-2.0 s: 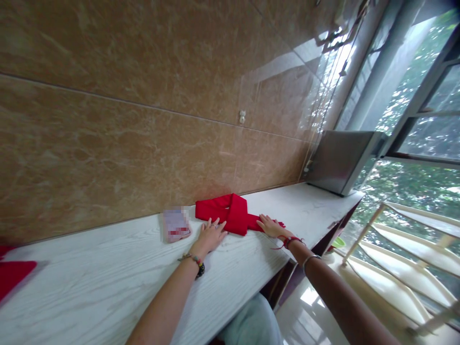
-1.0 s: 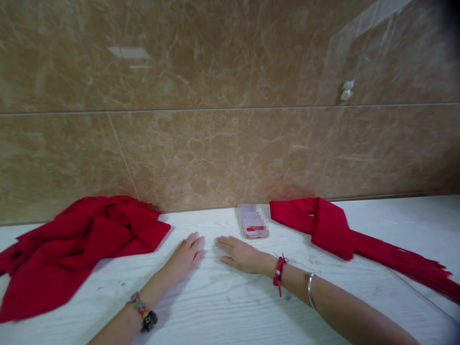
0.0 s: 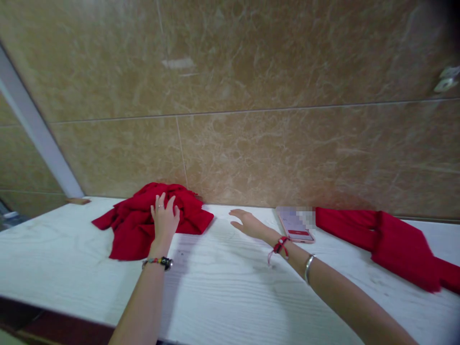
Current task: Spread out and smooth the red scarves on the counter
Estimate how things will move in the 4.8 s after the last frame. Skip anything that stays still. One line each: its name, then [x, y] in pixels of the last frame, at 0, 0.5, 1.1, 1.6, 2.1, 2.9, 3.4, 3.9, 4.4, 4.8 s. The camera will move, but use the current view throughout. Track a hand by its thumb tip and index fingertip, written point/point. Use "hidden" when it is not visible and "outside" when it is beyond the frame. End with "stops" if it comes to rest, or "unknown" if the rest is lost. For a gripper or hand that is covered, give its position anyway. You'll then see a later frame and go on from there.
knotted red scarf: [404, 250] [404, 250] [404, 250] [404, 250] [404, 250] [432, 243] [437, 246] [440, 246] outside outside
left hand: [176, 205]/[175, 197] [153, 213]/[140, 208] [153, 213]/[141, 207] [228, 214]/[226, 199] [405, 255]/[401, 236] [368, 236]/[384, 236] [364, 241]/[379, 240] unknown
right hand: [232, 223]/[229, 214] [166, 198]/[164, 187] [166, 190]/[165, 191] [290, 213]/[287, 215] unknown

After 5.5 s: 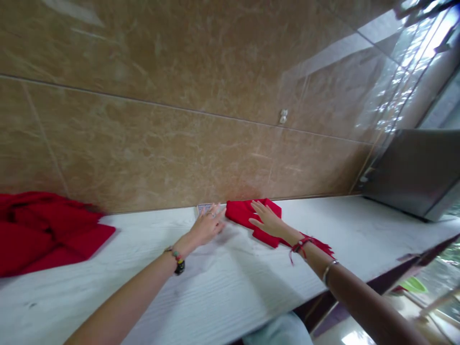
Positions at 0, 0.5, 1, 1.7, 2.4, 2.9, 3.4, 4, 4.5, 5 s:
loose red fringed scarf: hidden hidden [28, 233] [78, 224] [24, 217] [110, 164] [177, 216] [173, 248] [179, 250] [180, 251]
left hand: [225, 225]/[225, 211] outside outside outside outside outside [150, 246]/[152, 220] [156, 233]/[160, 224] [165, 237]/[171, 229] [154, 231]/[155, 223]
right hand: [249, 220]/[249, 206] [98, 225]/[100, 213] outside [156, 171]/[153, 172] [31, 213]/[41, 206] [153, 132]/[153, 131] [212, 164]/[209, 162] [176, 244]/[170, 232] [177, 243]/[172, 226] [198, 243]/[190, 228]

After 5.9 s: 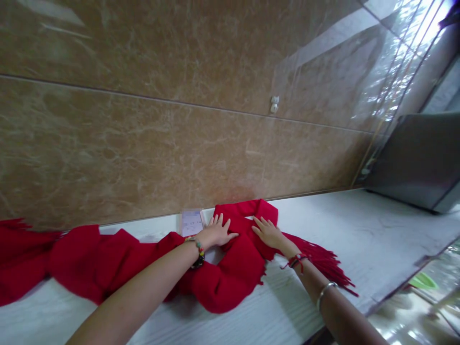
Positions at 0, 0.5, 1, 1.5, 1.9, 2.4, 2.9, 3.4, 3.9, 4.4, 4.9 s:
knotted red scarf: [266, 226] [276, 222] [276, 221] [270, 226] stops
loose red fringed scarf: [162, 264] [162, 264] [162, 264] [170, 273] [165, 272] [170, 274] [160, 280] [153, 283] [148, 287] [147, 289] [146, 290]
left hand: [239, 233]/[229, 219] [252, 226]/[241, 215] unknown

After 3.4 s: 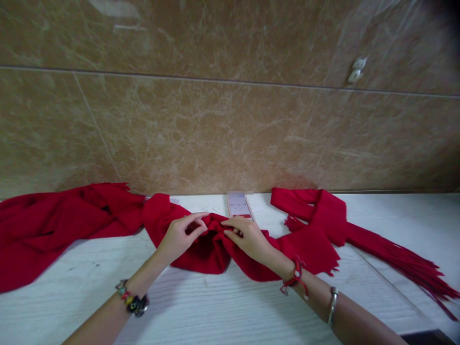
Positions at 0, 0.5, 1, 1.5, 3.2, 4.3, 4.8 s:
loose red fringed scarf: [216, 243] [213, 246] [212, 247] [212, 248] [224, 237] [224, 221] [225, 236]
left hand: [206, 227]/[209, 215] [205, 226]/[210, 217] [208, 227]/[210, 210] [206, 227]/[207, 210] [168, 207]/[174, 201] [169, 183]/[171, 187] [221, 216]/[217, 222]
right hand: [226, 232]/[219, 227] [215, 227]/[209, 230] [214, 231]/[212, 231] [215, 229]/[211, 231] [279, 202]/[271, 201] [305, 191]/[305, 192] [243, 214]/[238, 217]

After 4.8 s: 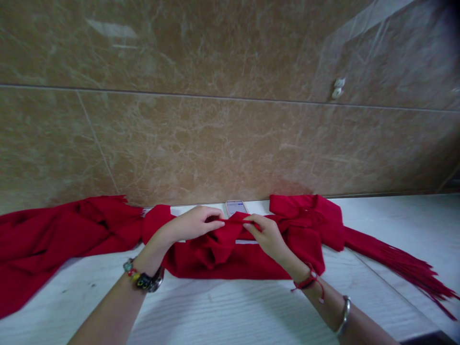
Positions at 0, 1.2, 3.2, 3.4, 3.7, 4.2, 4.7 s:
loose red fringed scarf: [229, 245] [242, 248] [212, 237] [222, 246] [231, 246] [233, 252] [233, 251]
left hand: [224, 225]/[221, 232] [229, 225]/[236, 229] [152, 189]/[150, 193] [202, 213]/[200, 203] [232, 218]/[230, 222] [234, 233]/[236, 234] [229, 226]/[228, 231]
right hand: [245, 222]/[241, 226] [271, 206]/[269, 207] [260, 215]/[257, 218] [257, 216]/[253, 219] [258, 222]/[260, 225] [249, 239]/[244, 219] [245, 238]/[241, 225]

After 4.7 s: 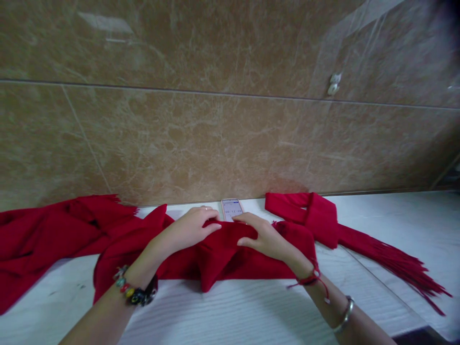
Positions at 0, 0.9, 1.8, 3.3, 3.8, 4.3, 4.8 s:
loose red fringed scarf: [224, 251] [220, 247] [228, 255] [232, 257] stops
left hand: [221, 226]/[219, 230] [208, 222]/[204, 229] [217, 227]/[219, 233] [227, 231]/[228, 236] [224, 232]/[224, 235] [221, 227]/[221, 233] [228, 230]/[227, 233]
right hand: [237, 238]/[233, 224] [246, 220]/[243, 217] [247, 222]/[242, 224] [240, 229]/[235, 229] [246, 224]/[244, 226] [246, 224]/[244, 226] [249, 220]/[245, 222]

